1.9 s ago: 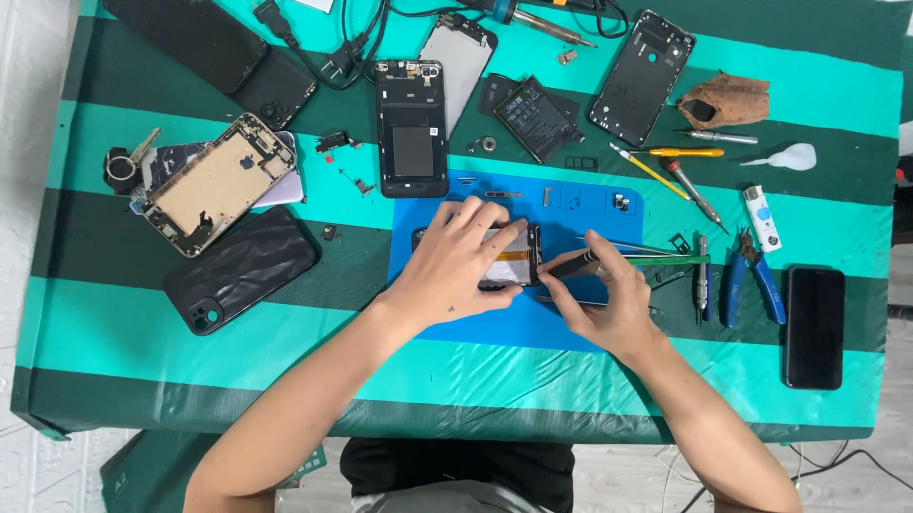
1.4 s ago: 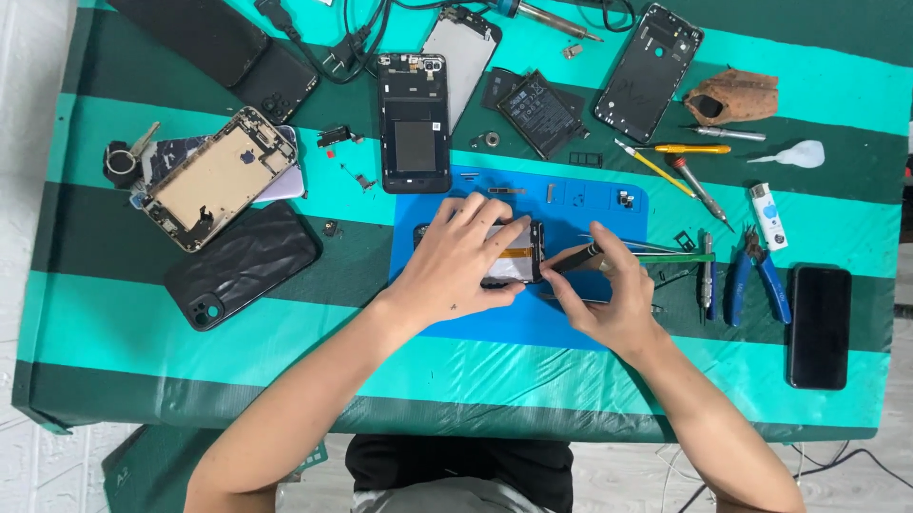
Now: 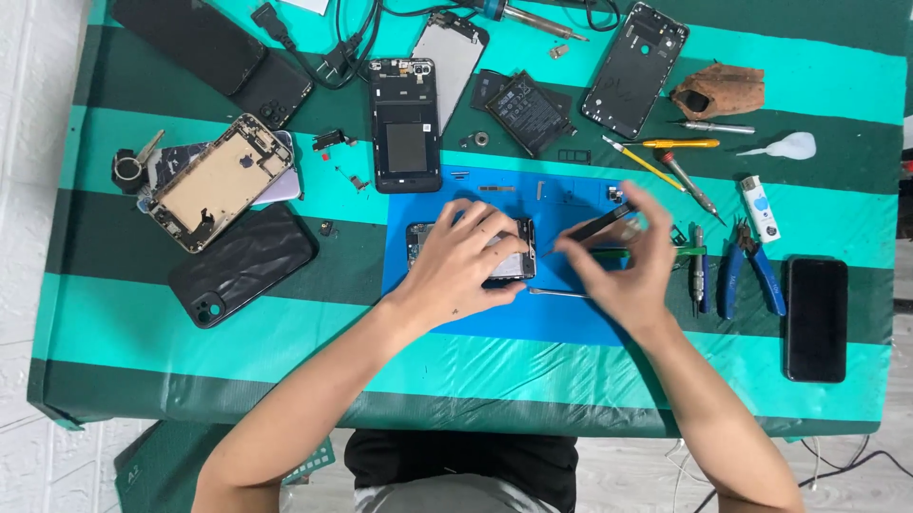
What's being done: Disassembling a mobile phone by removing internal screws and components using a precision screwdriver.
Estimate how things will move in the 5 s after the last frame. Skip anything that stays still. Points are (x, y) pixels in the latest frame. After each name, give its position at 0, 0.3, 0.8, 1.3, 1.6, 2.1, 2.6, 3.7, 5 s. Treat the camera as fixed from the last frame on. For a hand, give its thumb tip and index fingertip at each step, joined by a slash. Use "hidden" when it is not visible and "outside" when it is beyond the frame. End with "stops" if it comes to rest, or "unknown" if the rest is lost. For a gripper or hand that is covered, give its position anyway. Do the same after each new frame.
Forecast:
opened phone chassis with orange flex cable: (472, 251) (471, 250) (472, 250) (472, 250) (472, 250) (474, 253) (498, 255) (502, 261) (533, 269)
black precision screwdriver: (593, 227) (590, 231) (696, 175) (687, 181) (668, 196) (570, 249) (560, 240) (569, 253) hidden
left hand: (518, 279)/(514, 253) (533, 267)/(523, 267) (557, 213)/(545, 217) (581, 173)/(569, 187) (568, 190)/(566, 192) (524, 285)/(521, 219) (545, 296)/(550, 225) (532, 263)/(557, 223) (548, 283)/(568, 245)
right hand: (564, 244)/(634, 180) (561, 248)/(625, 185) (652, 181)/(757, 135) (641, 189)/(743, 136) (626, 208)/(720, 142) (574, 253)/(552, 213) (552, 294)/(550, 274) (563, 260)/(566, 222) (582, 243)/(585, 234)

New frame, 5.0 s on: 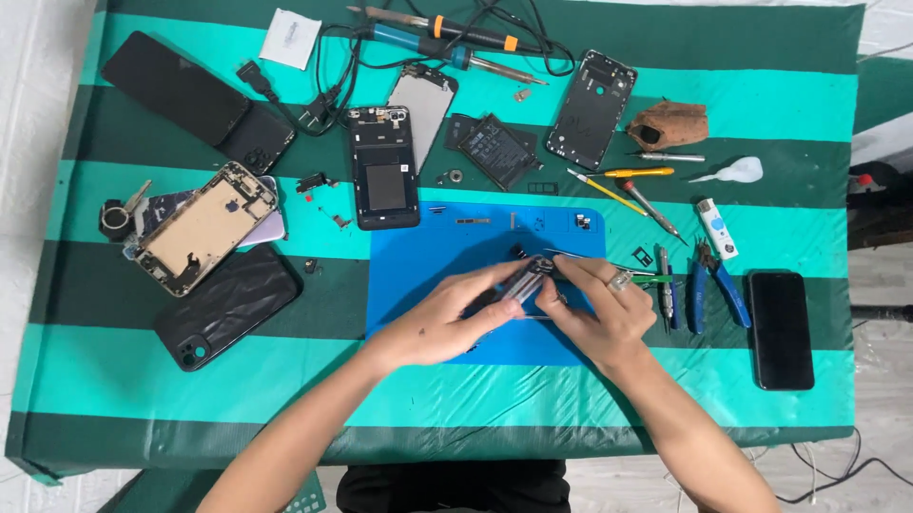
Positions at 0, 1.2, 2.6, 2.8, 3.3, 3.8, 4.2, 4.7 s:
opened phone chassis with orange flex cable: (506, 295) (491, 314) (483, 316) (490, 316) (491, 313) (492, 312) (490, 315) (477, 285)
black precision screwdriver: hidden hidden hidden (527, 257) (522, 254) (520, 251) (539, 266) (562, 284)
left hand: (518, 308)/(537, 271) (484, 266)/(528, 273) (479, 273)/(540, 297) (479, 283)/(532, 297) (481, 295)/(531, 295) (483, 287)/(547, 290) (479, 279)/(545, 264) (467, 242)/(512, 227)
right hand: (550, 268)/(552, 260) (540, 277)/(547, 257) (560, 308)/(562, 294) (561, 309)/(562, 299) (567, 299)/(570, 291) (564, 297)/(568, 291) (555, 283)/(558, 277) (550, 279)/(550, 273)

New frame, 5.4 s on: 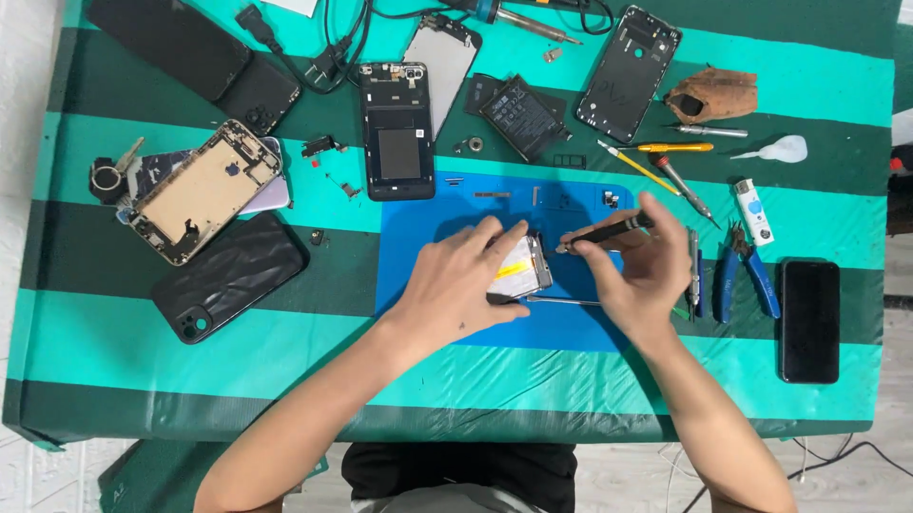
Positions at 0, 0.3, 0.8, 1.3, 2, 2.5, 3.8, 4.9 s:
opened phone chassis with orange flex cable: (494, 269) (486, 273) (484, 275) (499, 264) (536, 209) (522, 182) (529, 195) (504, 278)
black precision screwdriver: (603, 232) (580, 244) (604, 243) (676, 222) (628, 237) (628, 237) (636, 234) (583, 264)
left hand: (523, 310)/(526, 226) (522, 304)/(527, 242) (473, 316)/(487, 241) (473, 304)/(493, 230) (519, 280)/(504, 177) (528, 292)/(482, 146) (514, 261)/(489, 162) (508, 329)/(547, 233)
right hand: (583, 243)/(650, 188) (563, 253)/(609, 206) (581, 249)/(635, 205) (663, 217)/(722, 177) (619, 233)/(659, 179) (617, 236)/(656, 181) (633, 233)/(680, 187) (558, 276)/(564, 283)

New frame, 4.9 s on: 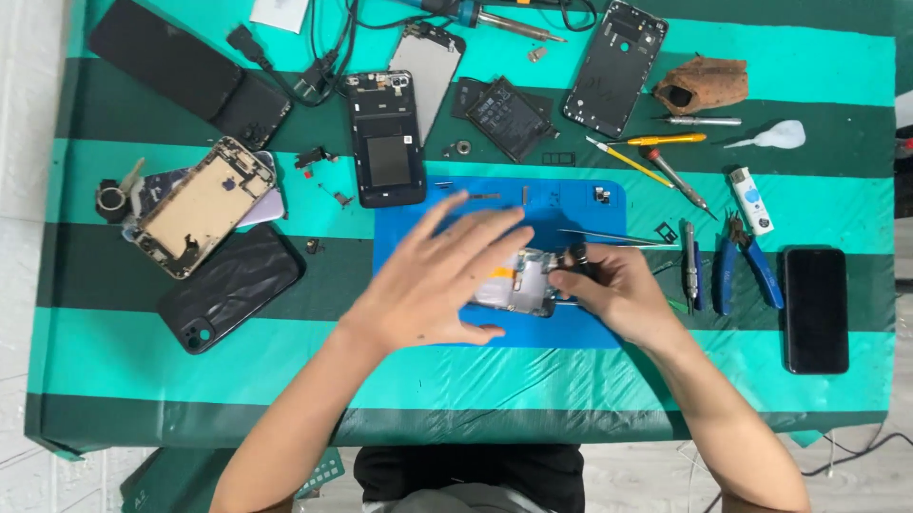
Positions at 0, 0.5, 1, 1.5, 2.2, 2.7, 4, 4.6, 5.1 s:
opened phone chassis with orange flex cable: (495, 278) (473, 269) (471, 270) stops
black precision screwdriver: (575, 261) (626, 223) (564, 231) (562, 231) (544, 233) (532, 238) (539, 226) stops
left hand: (502, 329)/(532, 232) (491, 310)/(500, 243) (499, 307)/(506, 242) (500, 300)/(507, 242) (496, 304)/(506, 247) stops
right hand: (550, 274)/(557, 281) (625, 224)/(601, 207) (568, 234)/(593, 204) (570, 236)/(592, 209) (532, 234)/(543, 208) (529, 241)/(521, 225) (546, 231)/(537, 200) (534, 236)/(539, 198) (540, 236)/(537, 200)

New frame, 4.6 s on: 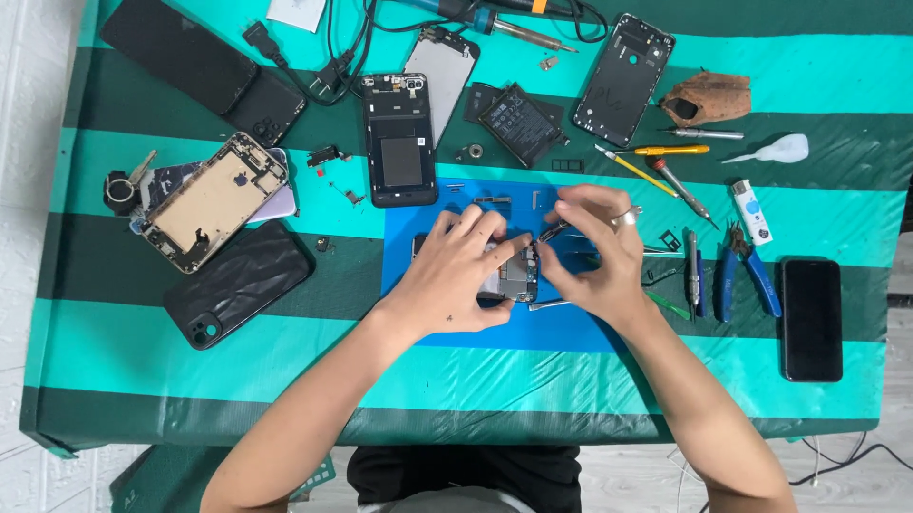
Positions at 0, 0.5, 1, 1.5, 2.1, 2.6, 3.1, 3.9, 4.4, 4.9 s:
black precision screwdriver: (553, 231) (554, 230) (564, 221) (615, 192) (595, 194) (599, 190) (591, 194) (596, 194) (629, 170) (647, 168)
left hand: (506, 305)/(514, 254) (505, 305)/(514, 252) (505, 304)/(518, 249) (504, 303)/(520, 247) (501, 305)/(516, 247) (501, 303)/(516, 246) (501, 305)/(516, 246) (503, 304)/(517, 245) (516, 306)/(524, 242) (543, 229)/(550, 207)
right hand: (545, 239)/(554, 202) (551, 240)/(553, 204) (552, 231)/(573, 185) (600, 201)/(655, 149) (574, 208)/(622, 153) (575, 201)/(626, 145) (567, 210)/(611, 155) (575, 206)/(621, 153) (609, 177)/(665, 132) (618, 172)/(681, 131)

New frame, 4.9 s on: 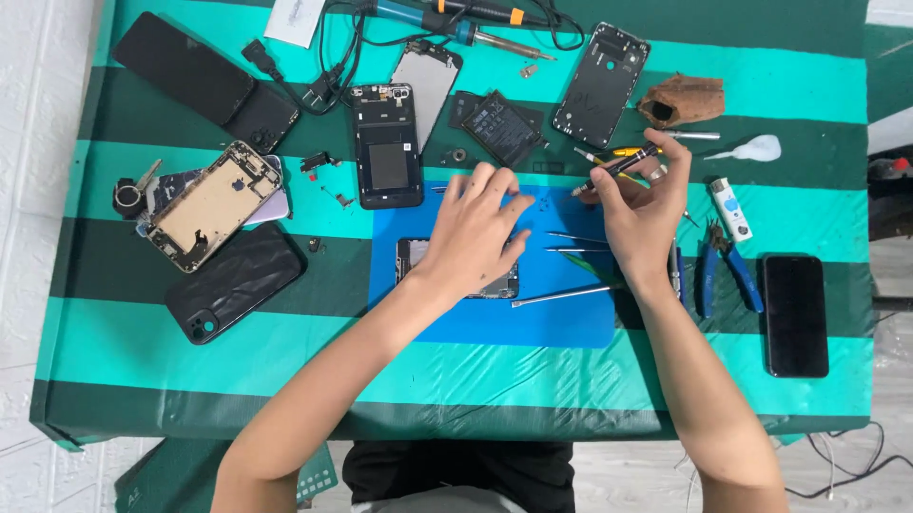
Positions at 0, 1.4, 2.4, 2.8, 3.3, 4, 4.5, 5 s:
black precision screwdriver: (619, 167) (588, 199) (605, 193) (601, 195) (607, 191) (618, 188) (613, 194) (613, 206)
left hand: (523, 228)/(528, 206) (504, 281)/(506, 229) stops
right hand: (593, 171)/(648, 130) (569, 210)/(612, 157) (565, 194)/(598, 184) (564, 197)/(594, 188) (566, 191)/(599, 186) (578, 188)/(610, 182) (576, 191)/(581, 181) (577, 203)/(581, 201)

